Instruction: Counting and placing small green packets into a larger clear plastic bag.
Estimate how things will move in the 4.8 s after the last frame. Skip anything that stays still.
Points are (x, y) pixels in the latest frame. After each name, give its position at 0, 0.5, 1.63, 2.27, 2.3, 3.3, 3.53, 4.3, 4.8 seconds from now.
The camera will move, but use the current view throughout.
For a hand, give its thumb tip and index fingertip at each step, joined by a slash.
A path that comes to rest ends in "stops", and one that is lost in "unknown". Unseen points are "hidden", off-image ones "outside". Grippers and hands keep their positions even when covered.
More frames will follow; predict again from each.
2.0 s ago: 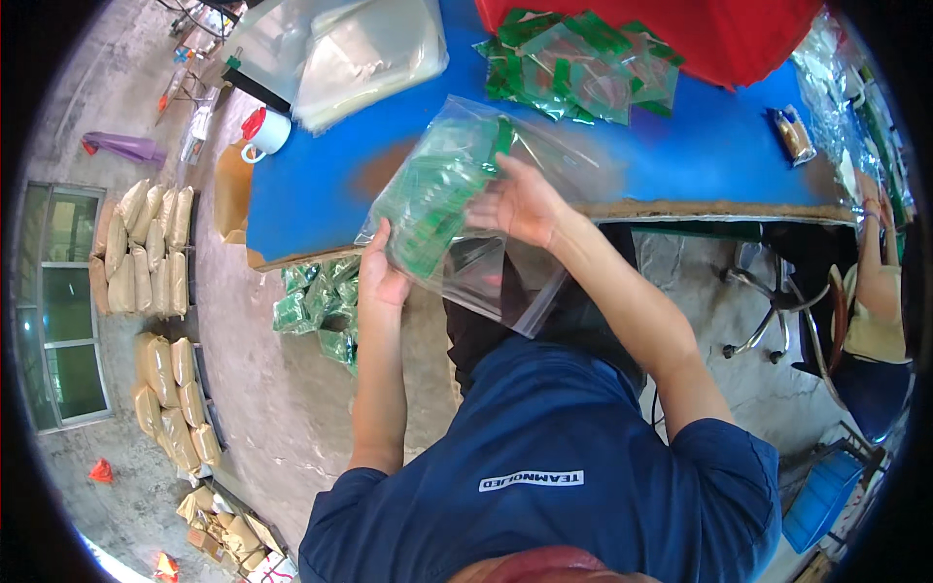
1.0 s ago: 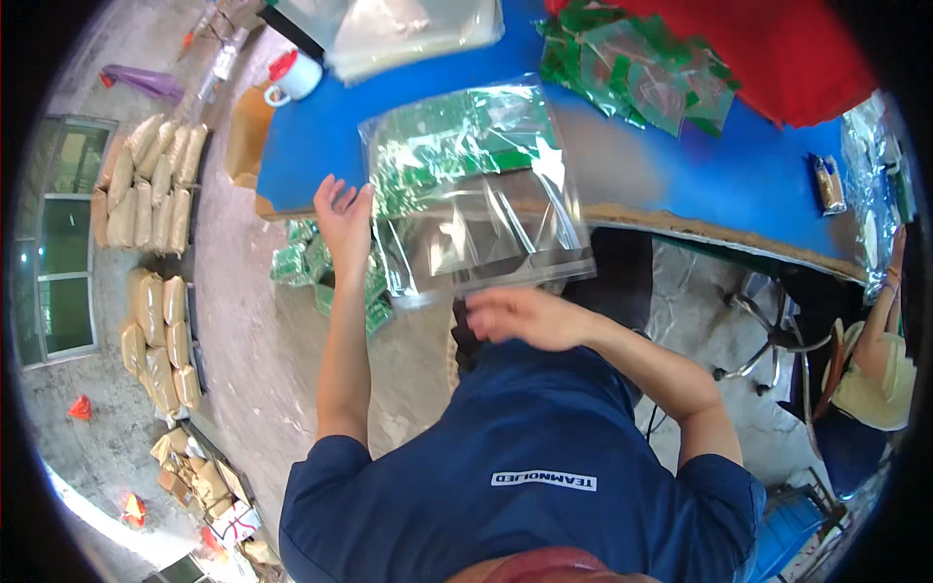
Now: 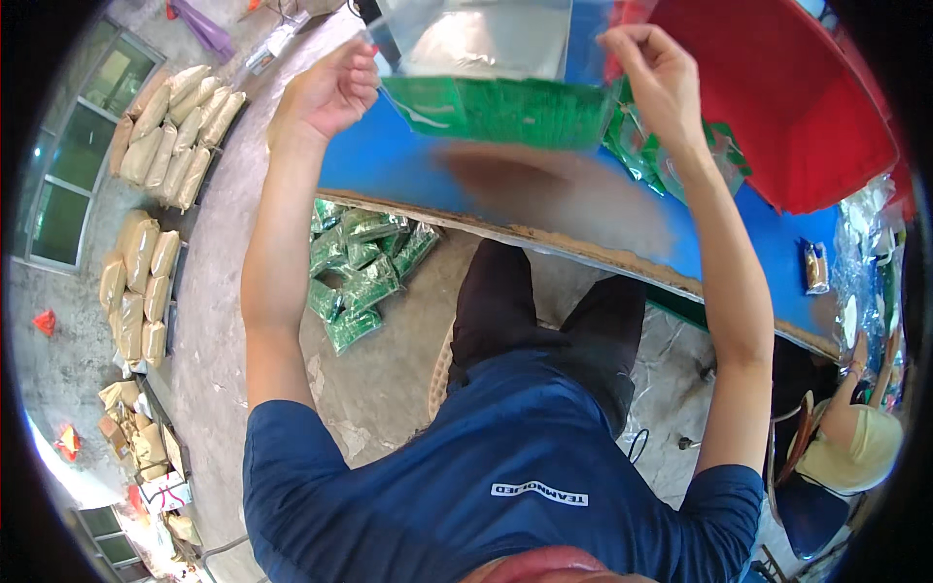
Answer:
large clear bag of green packets: (493, 85) (499, 88) (502, 193) (409, 167) stops
bunch of small green packets: (656, 153) (656, 153) (662, 144) (653, 186) (651, 187) (522, 227) (531, 245) (521, 224) (523, 226)
left hand: (364, 42)/(369, 51) (352, 41)/(354, 51) (526, 183)/(487, 133) (526, 241)/(529, 244) (544, 251)/(549, 257) (521, 252)/(521, 241) (524, 266)/(534, 257) (518, 259)/(521, 247) (516, 258)/(517, 244)
right hand: (611, 43)/(607, 43) (595, 39)/(591, 42) (663, 138)/(689, 110) (637, 222)/(648, 198) (623, 240)/(630, 216) (583, 257)/(594, 225) (583, 287)/(571, 274) (592, 214)/(597, 186) (573, 235)/(569, 210)

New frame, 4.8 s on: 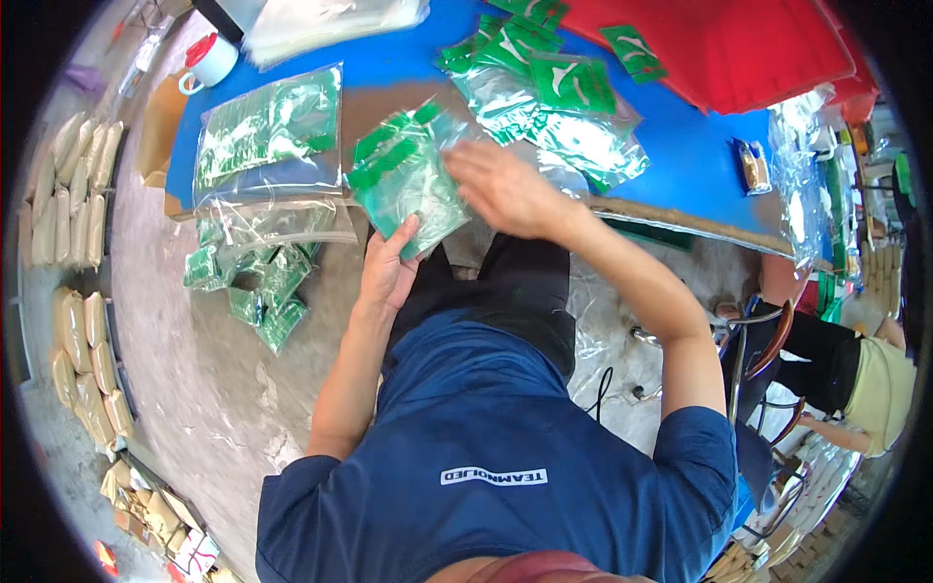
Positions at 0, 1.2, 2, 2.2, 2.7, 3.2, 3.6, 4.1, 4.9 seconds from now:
bunch of small green packets: (411, 178) (407, 164) (374, 206) (393, 193) (387, 201) (429, 188) (429, 203) (434, 194) (433, 195)
left hand: (411, 216)/(410, 198) (345, 118)/(374, 117) (364, 227)/(382, 211) (384, 220)/(405, 201) (397, 242)/(379, 203) (421, 224)/(418, 197) (433, 238)/(434, 213) stops
right hand: (470, 175)/(459, 147) (428, 207)/(419, 158) (469, 196)/(454, 182) (472, 206)/(446, 198) (535, 107)/(547, 88) (518, 115)/(535, 103) (492, 188)/(501, 161) (539, 192)/(550, 149) (547, 170)/(550, 133)

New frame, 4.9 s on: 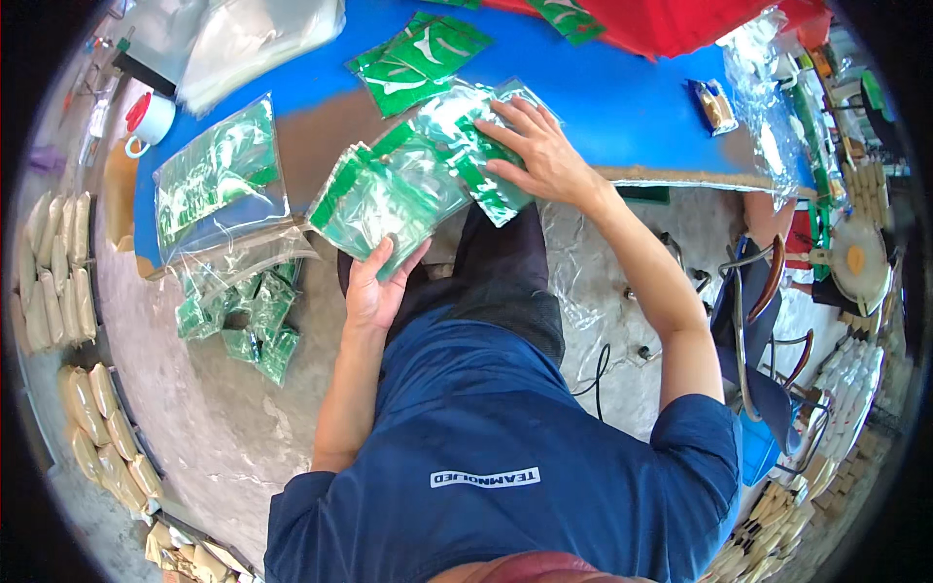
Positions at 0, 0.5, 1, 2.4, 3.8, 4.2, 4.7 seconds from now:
bunch of small green packets: (382, 204) (363, 224) (376, 214) (338, 230) (292, 250) (224, 284) (237, 236)
small clear plastic sleeve: hidden hidden hidden hidden (294, 174) (327, 152) (311, 162)
left hand: (383, 243)/(385, 215) (372, 263)/(368, 232) (376, 260)/(375, 227) (345, 275)/(346, 236) (308, 278)/(306, 254) (235, 304)/(224, 283) (235, 287)/(237, 253)
right hand: (489, 153)/(484, 115) (476, 78)/(497, 68) (445, 168)/(444, 118) (413, 181)/(421, 137) (311, 273)/(316, 255) (318, 220)/(307, 186) (395, 242)/(398, 222)

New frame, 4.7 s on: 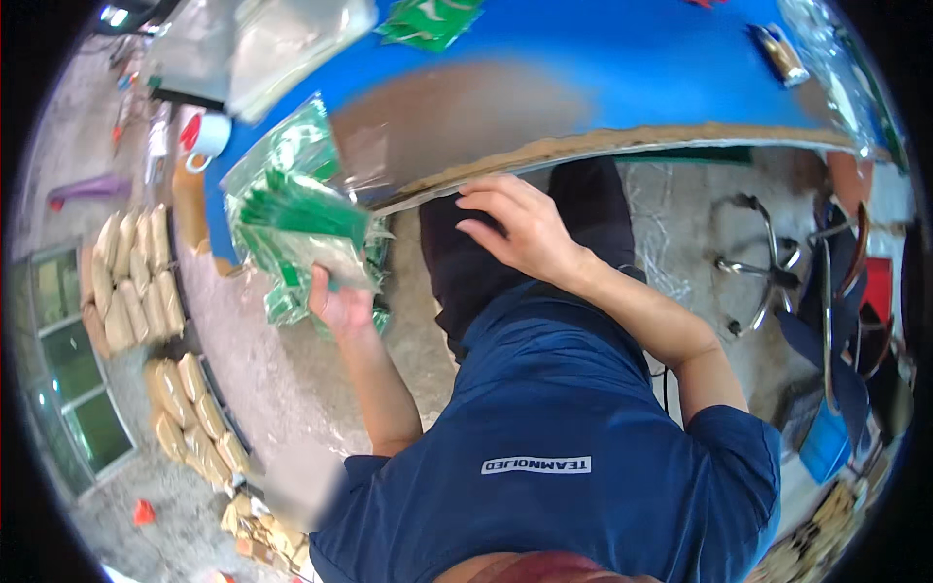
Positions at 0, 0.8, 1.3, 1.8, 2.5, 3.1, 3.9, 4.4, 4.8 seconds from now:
bunch of small green packets: (306, 233) (275, 262) (334, 191) (410, 214) (443, 201) (433, 190) (445, 193) (442, 196) (453, 184)
small green packet: outside outside outside outside outside outside outside outside (485, 131)
left hand: (309, 281)/(308, 249) (277, 298)/(280, 262) (305, 259)/(321, 217) (397, 245)/(402, 219) (435, 233)/(440, 206) (430, 230)/(439, 199) (438, 238)/(449, 212) (441, 235)/(449, 208) (441, 234)/(433, 170)
right hand: (462, 225)/(462, 204) (559, 187)/(551, 198) (593, 170)/(597, 169) (399, 35)/outside (489, 71)/(497, 57) (477, 159)/(478, 158) (507, 85)/(506, 72) outside (478, 118)/(485, 107)

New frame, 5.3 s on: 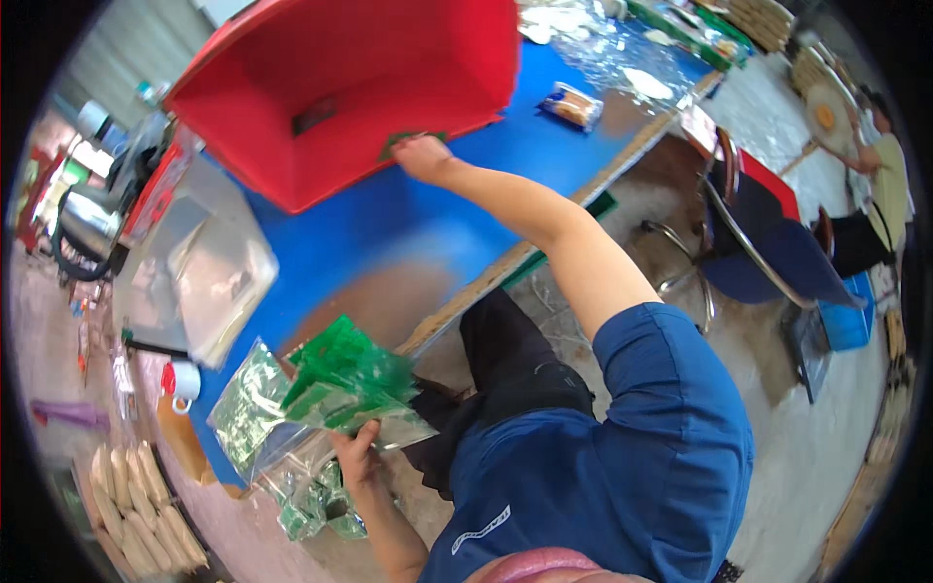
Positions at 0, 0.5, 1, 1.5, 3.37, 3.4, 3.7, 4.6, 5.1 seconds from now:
bunch of small green packets: (351, 383) (418, 362) (320, 305) (325, 288) (394, 396) (388, 396) (330, 357) (363, 409) (362, 400)
small green packet: (408, 144) (464, 316) hidden hidden hidden hidden hidden hidden hidden
small green packet: (313, 115) (313, 115) (313, 115) (313, 115) (293, 140) (290, 143) (320, 188) (344, 369) hidden
left hand: (370, 429)/(344, 403) (409, 401)/(389, 338) (334, 341)/(312, 316) (357, 311)/(311, 278) (405, 389)/(388, 382) (405, 386)/(391, 381) (357, 356)/(330, 352) (371, 431)/(369, 404) (375, 434)/(373, 398)
right hand: (390, 167)/(384, 162) (418, 334)/(419, 325) (365, 340)/(342, 268) (356, 321)/(344, 256) (302, 138)/(309, 127) (303, 144)/(309, 134) (332, 205)/(333, 173) (400, 367)/(380, 352) (396, 368)/(376, 354)

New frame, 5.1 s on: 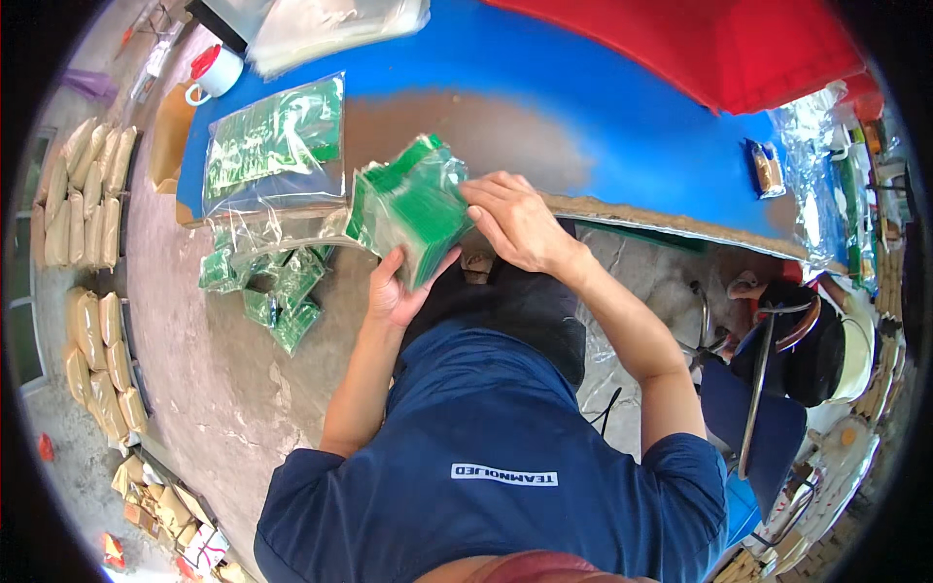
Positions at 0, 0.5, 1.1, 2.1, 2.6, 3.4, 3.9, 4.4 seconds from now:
bunch of small green packets: (410, 208) (431, 102) (438, 115) (391, 62) outside (320, 3) (393, 2) outside
left hand: (394, 251)/(414, 215) (448, 178)/(429, 114) (456, 167)/(428, 101) (398, 78)/(400, 68) (457, 8)/outside outside/(329, 0) outside outside
right hand: (477, 210)/(466, 180) (455, 184)/(510, 48) (451, 159)/(473, 98) (545, 129)/(561, 108) (547, 136)/(559, 121) (544, 136)/(553, 125) (543, 147)/(551, 137) (508, 124)/(518, 118)

